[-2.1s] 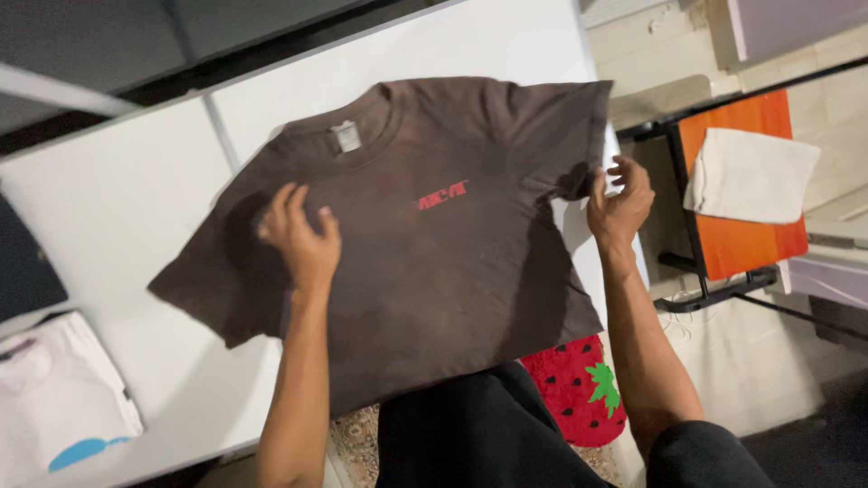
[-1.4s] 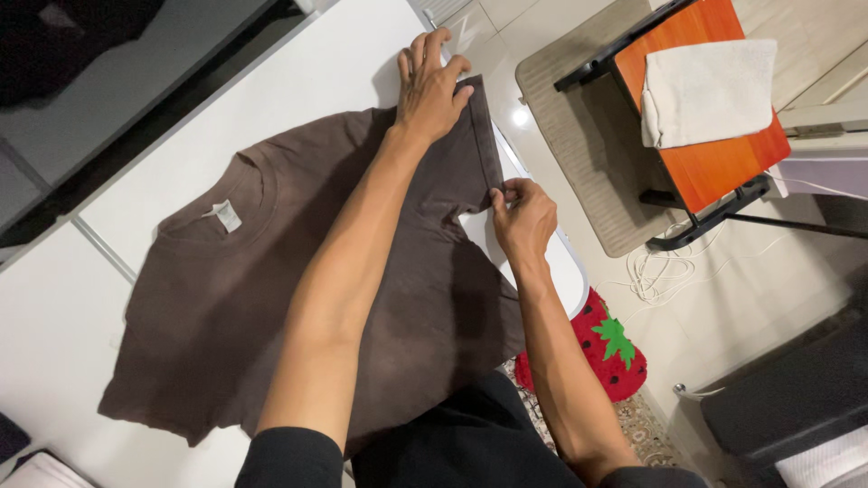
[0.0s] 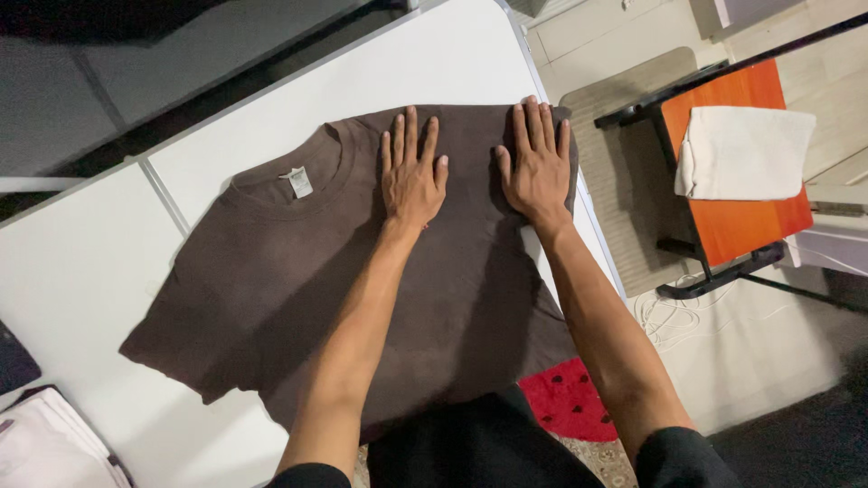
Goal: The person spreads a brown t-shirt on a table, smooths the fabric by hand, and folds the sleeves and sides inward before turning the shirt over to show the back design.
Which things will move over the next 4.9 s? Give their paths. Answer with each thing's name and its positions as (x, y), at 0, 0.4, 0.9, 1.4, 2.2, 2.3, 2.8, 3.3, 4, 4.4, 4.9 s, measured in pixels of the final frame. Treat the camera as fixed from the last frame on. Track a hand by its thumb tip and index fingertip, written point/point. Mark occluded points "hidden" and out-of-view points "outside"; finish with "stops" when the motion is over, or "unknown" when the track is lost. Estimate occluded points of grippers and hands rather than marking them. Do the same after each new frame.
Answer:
brown t-shirt with red logo: (366, 271) (366, 263) (369, 269) (348, 289) (309, 295) (312, 295) (326, 287) (329, 285) (349, 280) (348, 276) (343, 255)
left hand: (444, 156)/(431, 116) (400, 222)/(380, 183) (287, 286)/(240, 269) (210, 290)/(170, 275) (189, 320)/(145, 306) (188, 319)/(145, 305) (192, 317)/(145, 306) (190, 318)/(144, 306) (204, 312)/(161, 302) (266, 289)/(224, 273) (248, 261)/(207, 242)
right hand: (501, 148)/(522, 106) (496, 140)/(515, 97) (493, 140)/(509, 99) (266, 286)/(250, 252) (188, 301)/(171, 266) (201, 282)/(188, 246) (251, 324)/(232, 293) (351, 214)/(346, 178) (466, 170)/(473, 136) (404, 206)/(406, 164) (401, 176)/(404, 134)

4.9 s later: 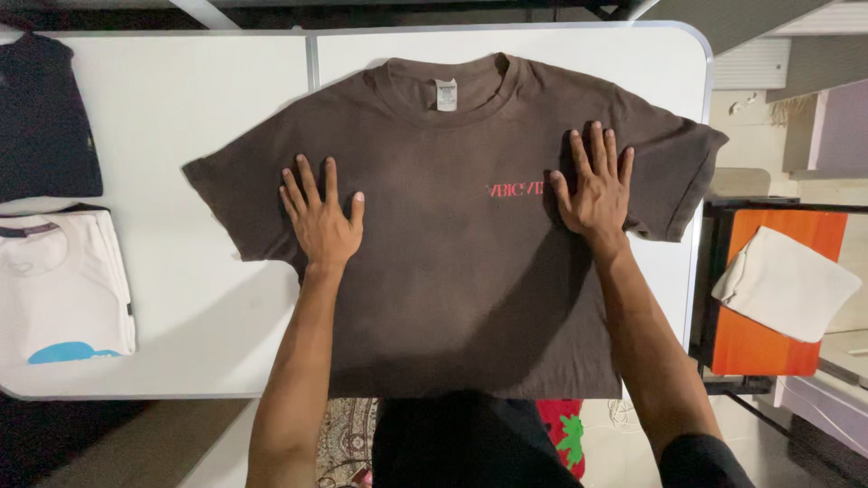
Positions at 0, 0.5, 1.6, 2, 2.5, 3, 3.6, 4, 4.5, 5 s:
brown t-shirt with red logo: (458, 228) (461, 226) (441, 272) (447, 301) (465, 327) (474, 357) (467, 394) (460, 452) (469, 448) (468, 405)
left hand: (359, 195)/(328, 159) (364, 181)/(330, 143) (417, 372)/(401, 341) (373, 404)/(355, 375) (337, 468)/(304, 462) (373, 481)/(360, 470) outside outside outside outside/(284, 487)
right hand: (554, 173)/(577, 132) (556, 167)/(580, 127) (461, 373)/(465, 342) (522, 400)/(531, 371) (612, 467)/(627, 459) (597, 471)/(626, 465) outside outside outside (665, 476)/(656, 471)

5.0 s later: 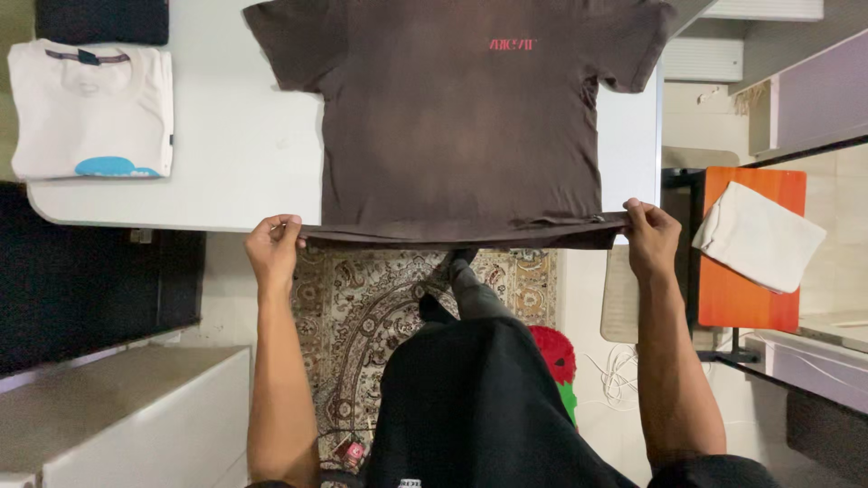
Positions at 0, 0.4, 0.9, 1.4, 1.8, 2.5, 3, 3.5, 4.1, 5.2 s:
left hand: (296, 220)/(293, 220) (297, 175)/(295, 176) (309, 185)/(304, 175) (306, 178)/(304, 179) (321, 180)/(305, 169) (428, 224)/(415, 192) (316, 233)/(283, 216) (325, 257)/(316, 255) (322, 254)/(316, 251) (370, 216)/(348, 189)
right hand: (631, 201)/(625, 208) (613, 149)/(609, 161) (604, 164)/(600, 156) (610, 158)/(606, 166) (603, 161)/(612, 158) (525, 216)/(534, 184) (564, 215)/(579, 185) (600, 246)/(618, 233) (611, 241)/(623, 223) (572, 199)/(581, 173)

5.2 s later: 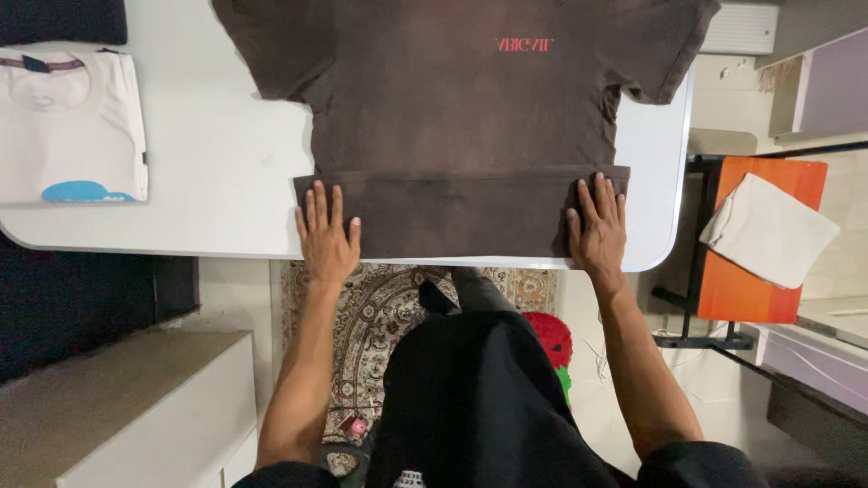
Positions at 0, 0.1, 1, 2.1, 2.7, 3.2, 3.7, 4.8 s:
brown t-shirt with red logo: (464, 119) (464, 119) (460, 120) (469, 181) (477, 161) (480, 148) (476, 120) (482, 72)
left hand: (358, 217)/(335, 187) (340, 214)/(316, 185) (302, 191)/(295, 187) (303, 349)/(299, 339) (336, 337)/(331, 324) (342, 279)/(321, 267) (329, 259)/(310, 249) (336, 191)/(328, 186)
right hand: (572, 210)/(583, 182) (574, 208)/(585, 181) (619, 183)/(623, 175) (629, 343)/(633, 336) (607, 343)/(609, 334) (607, 288)/(633, 281) (604, 272)/(620, 275) (683, 219)/(691, 220)

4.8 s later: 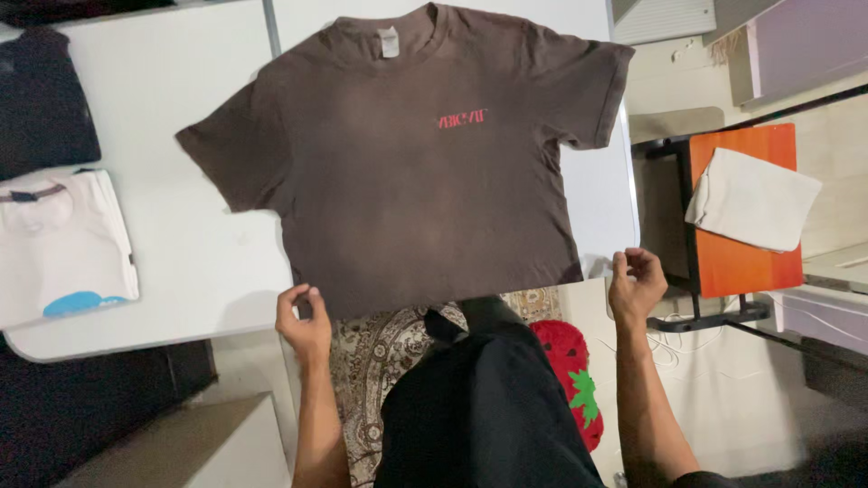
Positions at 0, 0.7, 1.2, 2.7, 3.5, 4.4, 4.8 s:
brown t-shirt with red logo: (418, 163) (424, 146) (429, 142) (425, 134) (432, 137) (417, 132) (418, 134)
left hand: (309, 291)/(302, 288) (571, 61)/(577, 34) (623, 49)/(619, 41) outside (420, 167)/(416, 148) (205, 103)/(203, 103) (195, 100)/(195, 101)
right hand: (621, 254)/(628, 253) (608, 129)/(620, 134) (612, 128)/(622, 129) (645, 18)/(642, 30) (448, 98)/(454, 71) (355, 7)/outside outside

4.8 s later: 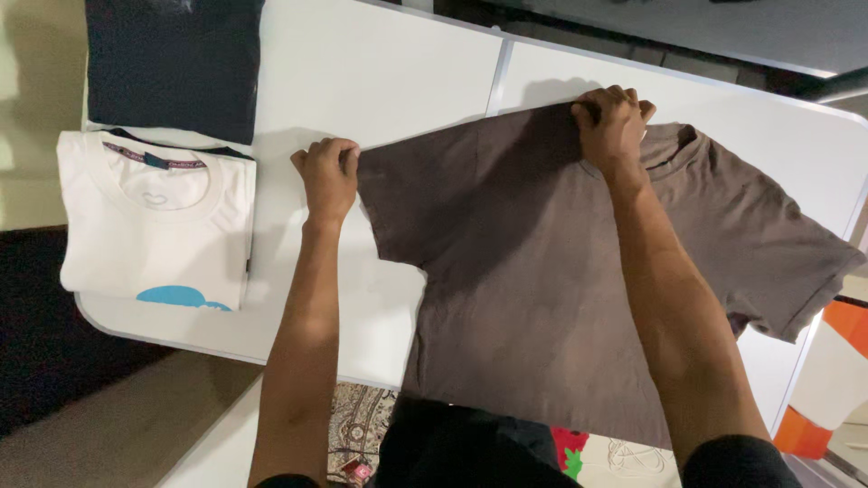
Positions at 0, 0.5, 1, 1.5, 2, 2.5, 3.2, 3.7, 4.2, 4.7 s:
brown t-shirt with red logo: (570, 271) (584, 270) (589, 273) (597, 282) (594, 282) (591, 285) (607, 283) (607, 283) (622, 279) (621, 279)
left hand: (355, 151)/(355, 152) (390, 247)/(377, 252) (372, 239)/(368, 243) (468, 307)/(460, 285) (546, 343)/(546, 311) (503, 387)/(493, 360) (480, 330)/(469, 307) (483, 195)/(475, 167) (495, 152)/(490, 140) (502, 159)/(498, 155)
right hand: (577, 108)/(582, 102) (442, 270)/(458, 231) (429, 297)/(455, 242) (452, 357)/(471, 313) (581, 355)/(600, 329) (679, 412)/(702, 392) (683, 391)/(707, 377) (641, 329)/(665, 313) (638, 320)/(660, 305) (637, 317)/(658, 303)

